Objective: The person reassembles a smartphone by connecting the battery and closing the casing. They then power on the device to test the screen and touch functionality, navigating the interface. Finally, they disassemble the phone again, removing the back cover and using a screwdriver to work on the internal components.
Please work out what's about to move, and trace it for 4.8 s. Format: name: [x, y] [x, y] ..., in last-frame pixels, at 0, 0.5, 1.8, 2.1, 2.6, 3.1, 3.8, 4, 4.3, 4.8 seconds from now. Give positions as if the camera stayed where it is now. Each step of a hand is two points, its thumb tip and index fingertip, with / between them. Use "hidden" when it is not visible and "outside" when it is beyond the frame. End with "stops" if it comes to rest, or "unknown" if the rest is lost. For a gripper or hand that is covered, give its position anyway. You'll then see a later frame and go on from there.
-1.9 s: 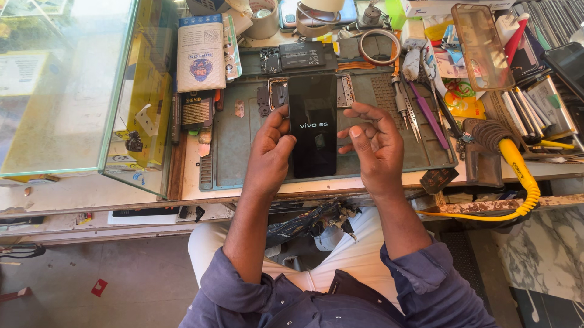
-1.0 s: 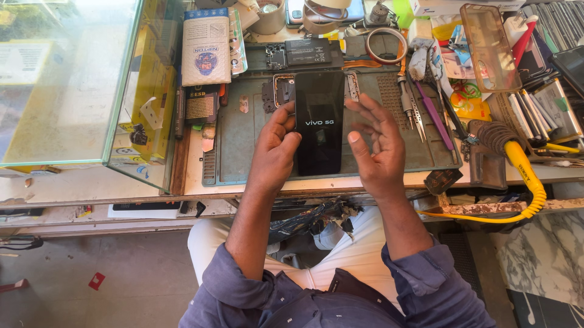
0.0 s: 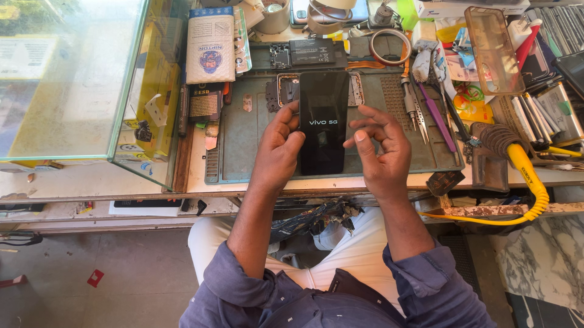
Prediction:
left hand: [301, 134]/[309, 101] [302, 135]/[309, 102] [303, 122]/[311, 103] stops
right hand: [356, 133]/[361, 110] [343, 138]/[343, 119] [347, 133]/[362, 100] [341, 134]/[359, 97] [341, 134]/[359, 99] [409, 196]/[424, 176] [449, 193]/[452, 186] [449, 191]/[460, 183] [446, 192]/[445, 175] [443, 188]/[445, 183]

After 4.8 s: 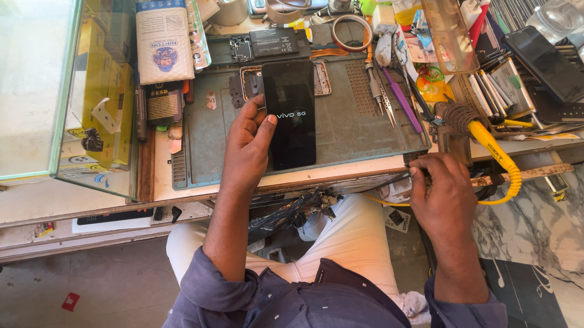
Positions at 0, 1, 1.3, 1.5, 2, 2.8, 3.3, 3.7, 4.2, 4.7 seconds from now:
left hand: [274, 116]/[273, 94] [276, 116]/[277, 97] [277, 118]/[277, 96] [276, 118]/[276, 96] [265, 118]/[274, 96] [270, 132]/[274, 95] stops
right hand: [414, 169]/[416, 164] [418, 163]/[422, 160] [348, 189]/[357, 190] [318, 208]/[324, 200] [322, 118]/[329, 123] [325, 103]/[321, 104] [318, 107]/[321, 113] [313, 112]/[316, 117] stops

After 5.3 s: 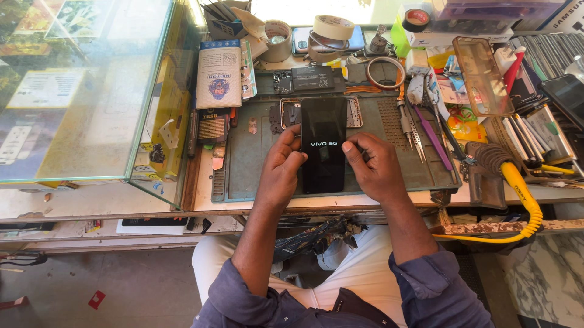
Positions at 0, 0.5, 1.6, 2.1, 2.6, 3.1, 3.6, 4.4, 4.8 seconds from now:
right hand: [343, 145]/[345, 148] [333, 156]/[345, 151] [342, 146]/[345, 150] [343, 145]/[345, 151] [353, 137]/[364, 114] [325, 150]/[332, 128] [341, 150]/[344, 137] [346, 146]/[351, 130] [345, 146]/[349, 130]

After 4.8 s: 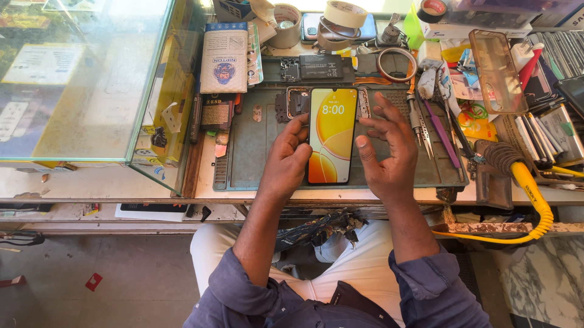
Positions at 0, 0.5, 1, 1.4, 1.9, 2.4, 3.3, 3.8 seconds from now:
right hand: [357, 138]/[361, 121] [350, 153]/[347, 138] [355, 144]/[354, 115] [347, 154]/[341, 136] [338, 163]/[333, 140] [323, 184]/[319, 170] [364, 147]/[355, 139] [365, 146]/[356, 138]

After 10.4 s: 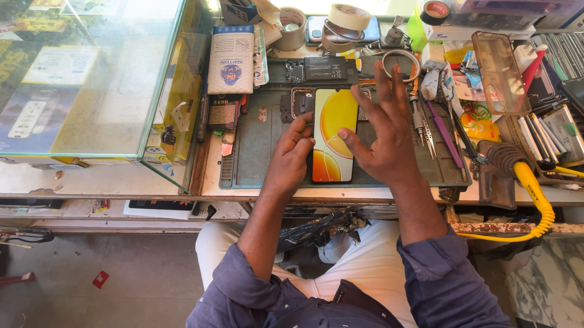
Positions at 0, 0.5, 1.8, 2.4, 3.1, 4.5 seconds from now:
right hand: [341, 129]/[352, 91] [353, 137]/[353, 121] [358, 134]/[361, 125] [357, 141]/[350, 135] [363, 141]/[353, 129] [349, 160]/[340, 156]

